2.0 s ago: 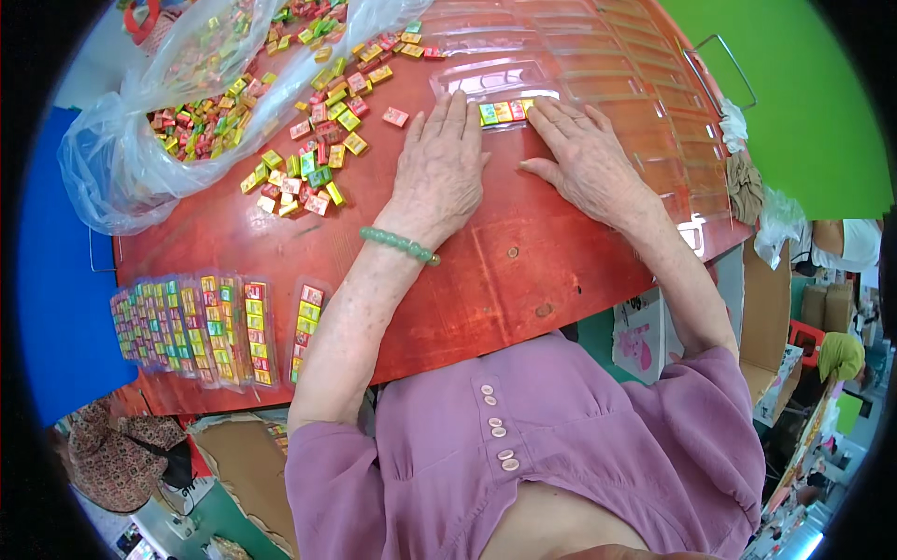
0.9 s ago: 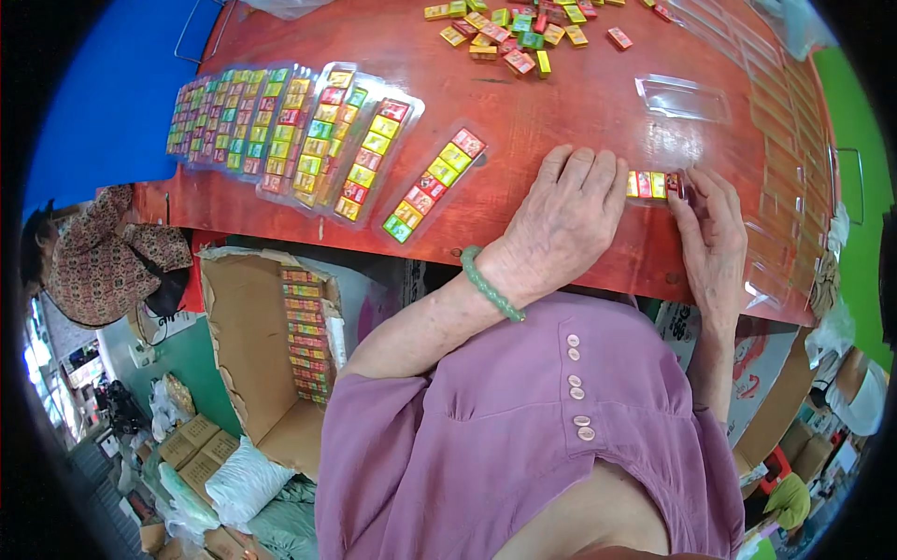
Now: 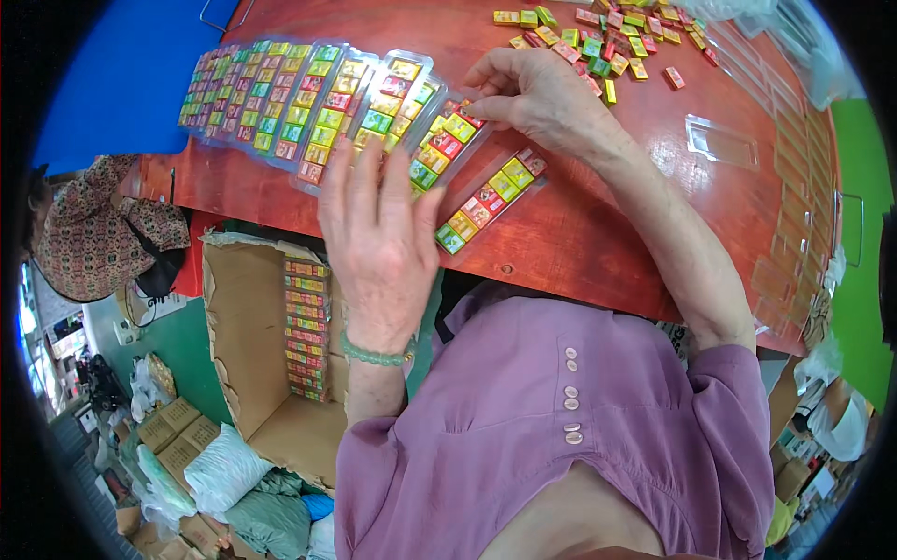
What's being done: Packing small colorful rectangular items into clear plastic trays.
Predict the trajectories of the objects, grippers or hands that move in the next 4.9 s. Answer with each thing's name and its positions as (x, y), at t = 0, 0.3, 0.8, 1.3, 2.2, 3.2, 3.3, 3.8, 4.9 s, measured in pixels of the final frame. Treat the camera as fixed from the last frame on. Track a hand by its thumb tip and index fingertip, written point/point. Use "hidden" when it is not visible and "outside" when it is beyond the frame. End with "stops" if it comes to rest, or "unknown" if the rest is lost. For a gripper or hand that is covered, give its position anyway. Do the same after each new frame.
clear tray of colorful boxes: (443, 148) (433, 157) (433, 157) (439, 151) (424, 159) stops
clear tray of colorful boxes: (384, 112) (379, 118) (388, 129) stops
small green box: hidden hidden hidden hidden (624, 99) (657, 177) stops
left hand: (425, 192)/(397, 144) (389, 185)/(361, 145) (381, 183)/(367, 155) (483, 178)/(471, 129) (617, 135)/(613, 92) (585, 221)/(613, 188) (584, 221)/(612, 187) (588, 225)/(602, 200) (600, 232)/(612, 193)
right hand: (467, 108)/(471, 91) (434, 77)/(441, 51) (416, 79)/(414, 65) (626, 54)/(620, 39) (640, 107)/(631, 76) (658, 242)/(657, 211) (656, 246)/(655, 215) (660, 240)/(662, 211) (636, 224)/(646, 189)

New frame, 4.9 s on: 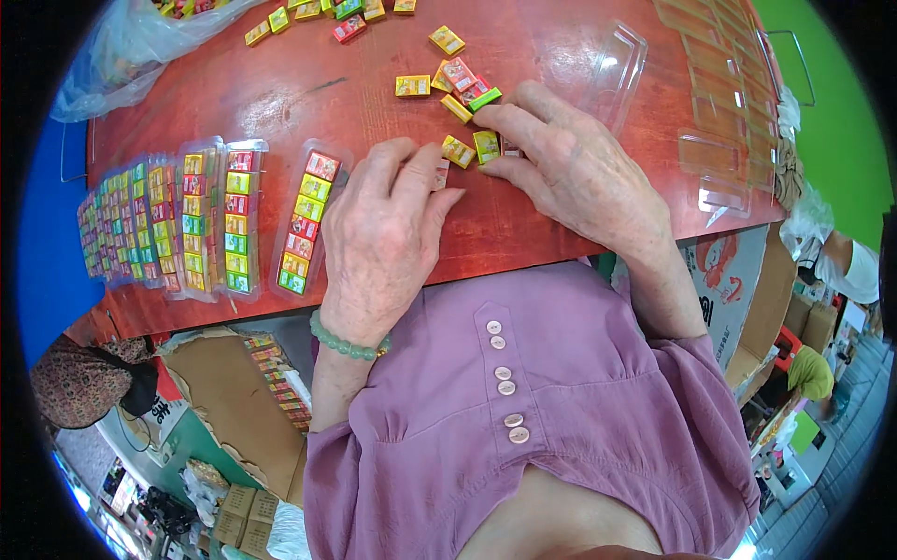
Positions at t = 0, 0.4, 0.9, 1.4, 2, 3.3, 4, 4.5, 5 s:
small green box: (485, 99) (485, 99) (485, 99) (484, 103) (512, 126) (514, 125) (504, 131) (498, 135) (509, 135)
small yellow box: (457, 151) (453, 146) (443, 174) (451, 183) hidden (449, 175) (443, 176) stops
small lime-yellow box: (486, 147) (477, 149) (462, 170) (471, 177) (465, 171) stops
small pink box: (512, 147) (505, 151) (497, 157) (488, 163) stops
small yellow box: (455, 108) (455, 108) (455, 108) (455, 108) (455, 108) (536, 118) (525, 128) (519, 131) hidden
small pink box: (458, 74) (458, 74) (458, 74) (458, 74) (458, 74) hidden (548, 120) hidden hidden
left hand: (451, 193)/(436, 147) (445, 172)/(430, 135) (448, 203)/(445, 147) (466, 209)/(455, 155) (467, 186)/(460, 149) (462, 189)/(456, 154) (462, 196)/(448, 141) (460, 201)/(444, 136) (455, 204)/(435, 131)
right hand: (491, 163)/(484, 119) (484, 165)/(468, 129) (473, 194)/(459, 150) (476, 121)/(490, 84) (520, 137)/(503, 96) (554, 136)/(552, 116) (548, 142)/(527, 99) (531, 144)/(502, 102) (522, 145)/(509, 114)

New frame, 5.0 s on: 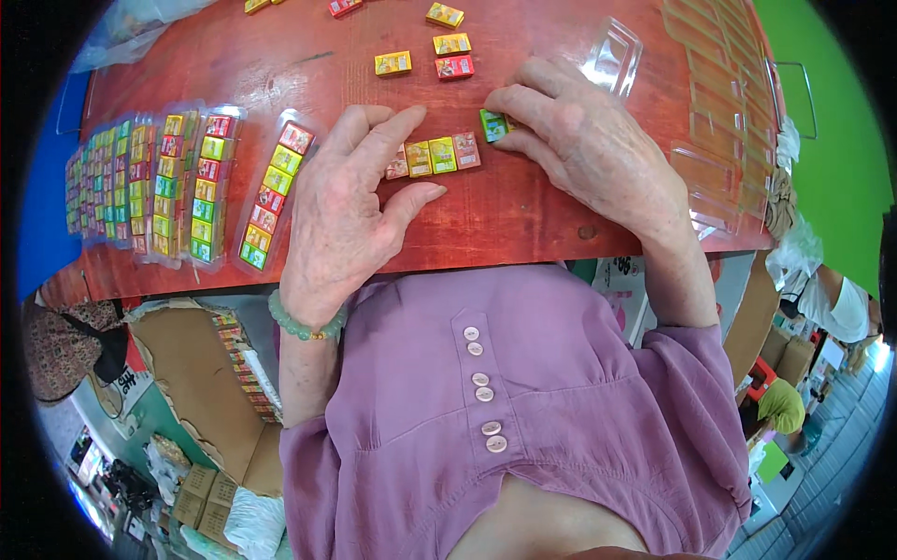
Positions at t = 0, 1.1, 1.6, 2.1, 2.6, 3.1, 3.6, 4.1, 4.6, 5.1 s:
clear plastic tray: (611, 64) (611, 64) (611, 64) (615, 68) (577, 53) (567, 67) (567, 67) (565, 63) (557, 67) (568, 64)
small green box: (495, 126) hidden hidden (466, 161) (466, 161) (466, 161) (532, 126) (591, 67) (596, 69) (604, 77)
small lime-yellow box: (443, 155) (450, 161) (432, 162) hidden hidden hidden (490, 124) (557, 59) (557, 62) hidden
small pink box: (467, 150) (477, 156) (457, 157) (436, 160) (442, 164) (445, 158) (514, 119) (577, 60) (581, 64) hidden
small yellow box: hidden hidden hidden (492, 160) (492, 160) (489, 162) (555, 110) (608, 71) (613, 74) hidden
left hand: (430, 192)/(419, 114) (439, 173)/(453, 131) (426, 183)/(440, 138) (414, 183)/(423, 138) (415, 186)/(424, 140) (419, 179)/(430, 134) (488, 142)/(497, 98) (559, 74)/(555, 44) (528, 100)/(530, 35) (540, 93)/(544, 33)
right hand: (507, 138)/(498, 105) (502, 188)/(486, 152) (482, 193)/(470, 155) (555, 97)/(589, 64) (595, 89)/(576, 62) (494, 201)/(484, 137) (530, 151)/(533, 112) (591, 83)/(589, 53) (596, 99)/(607, 52) (594, 110)/(601, 52)

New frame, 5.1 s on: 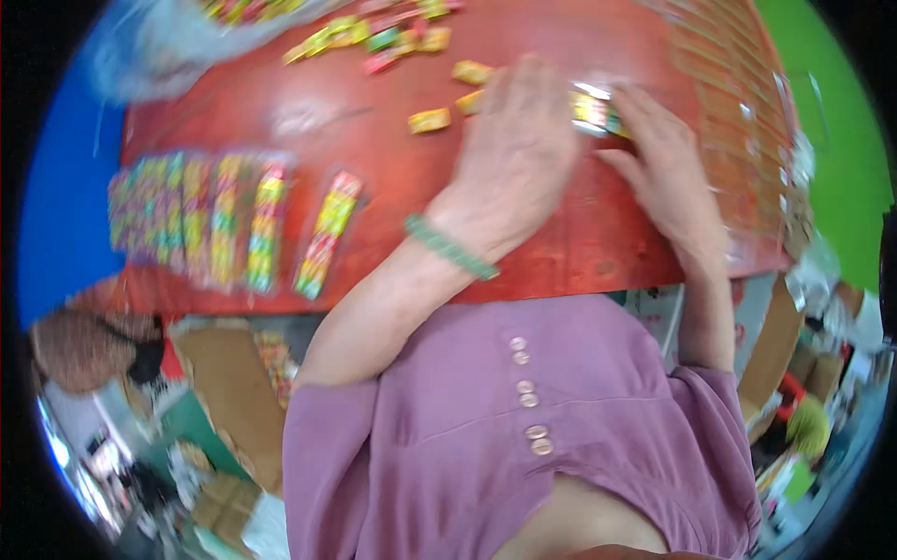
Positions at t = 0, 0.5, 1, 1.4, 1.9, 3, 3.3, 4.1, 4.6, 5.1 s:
clear tray of colorful boxes: (266, 227) (266, 227) (266, 227) (224, 219) (224, 213) (229, 227) stops
clear plastic tray: (582, 109) (562, 138) (277, 251) (261, 239) (261, 234) (255, 237) stops
small green box: (614, 122) (589, 143) hidden hidden hidden hidden hidden hidden hidden hidden
small red box: (479, 126) (479, 126) (479, 126) (479, 126) (479, 126) (479, 126) (479, 126) (479, 126) (499, 186) (502, 201)
small yellow box: (476, 105) (476, 105) (476, 105) (476, 105) (476, 105) (476, 105) (476, 105) (524, 181) (526, 196) (524, 202)
small red box: hidden hidden hidden hidden hidden (410, 88) (496, 153) stops
left hand: (557, 139)/(557, 82) (535, 157)/(538, 115) (308, 264)/(256, 244) (293, 260)/(254, 245) (291, 255)/(240, 233) (332, 53)/(312, 33) (407, 69)/(401, 49) (463, 229)/(467, 182) (479, 204)/(479, 162) (478, 215)/(483, 182)
right hand: (608, 150)/(612, 94) (613, 156)/(593, 107) (337, 215)/(290, 217) (310, 205)/(275, 210) (256, 219)/(239, 153) (408, 85)/(397, 57) (470, 85)/(475, 69) (532, 185)/(525, 159) (529, 205)/(521, 175) (508, 215)/(512, 183)

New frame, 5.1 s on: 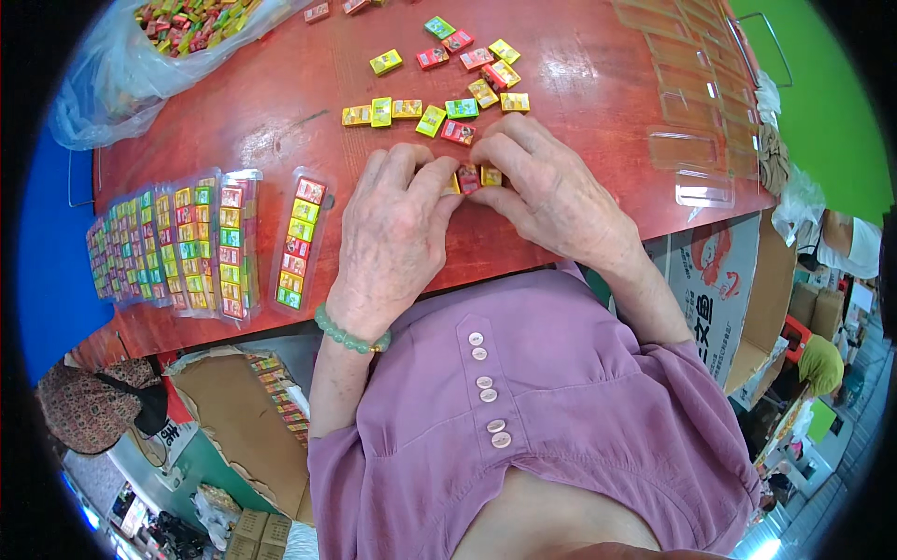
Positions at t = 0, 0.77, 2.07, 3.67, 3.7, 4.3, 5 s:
small red box: (468, 178) (481, 161) (452, 204) hidden hidden hidden hidden
small yellow box: (491, 175) (502, 165) (474, 200) (445, 194) stops
small red box: (457, 132) (457, 132) (487, 154) (454, 186) stops
small green box: (461, 108) (461, 108) (501, 146) (474, 179) stops
small yellow box: (406, 108) (406, 108) (406, 108) (406, 108) (406, 108) (417, 111) (431, 140)
left hand: (447, 197)/(447, 162) (440, 186)/(431, 150) (466, 231)/(454, 174) (442, 222)/(422, 177) stops
right hand: (477, 191)/(476, 158) (483, 172)/(484, 136) (493, 169)/(492, 129) (446, 137)/(440, 96) (444, 135)/(438, 95) (463, 99)/(434, 90) (476, 136)/(434, 129)

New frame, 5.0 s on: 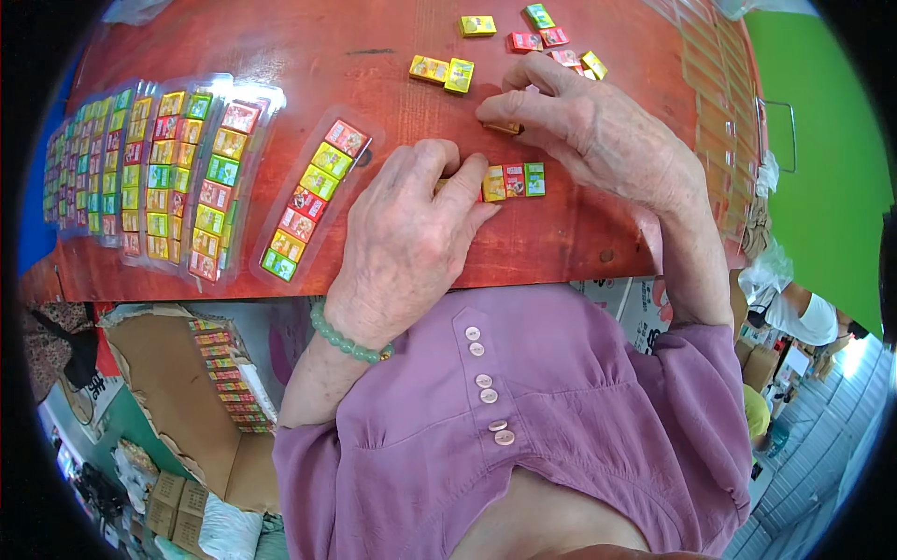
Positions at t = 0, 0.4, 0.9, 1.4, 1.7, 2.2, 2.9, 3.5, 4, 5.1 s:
clear plastic tray: hidden hidden hidden outside outside outside outside outside (621, 15) (613, 25)
small yellow box: (493, 183) (490, 185) (477, 186) (465, 191) (452, 194) (517, 170) (578, 33) outside (610, 10) hidden
small red box: (514, 181) (514, 181) (505, 182) (493, 186) (476, 190) (547, 169) outside outside (633, 16) hidden
small green box: (534, 179) (534, 179) (525, 181) (512, 186) (496, 189) (565, 171) outside outside (643, 26) (653, 53)
small yellow box: (502, 126) (559, 163) (550, 181) hidden hidden hidden hidden hidden hidden hidden
left hand: (482, 208)/(477, 164) (478, 212)/(476, 165) (465, 216)/(470, 159) (442, 214)/(456, 168) (424, 214)/(436, 170) (488, 187)/(505, 146) outside outside (589, 14)/outside (582, 24)/(597, 10)
right hand: (532, 135)/(493, 113) (562, 179)/(550, 141) (540, 203)/(532, 156) (521, 200)/(527, 183) (503, 208)/(511, 184) (545, 192)/(562, 167) outside (624, 18)/outside (629, 66)/(641, 39) (614, 73)/(619, 27)

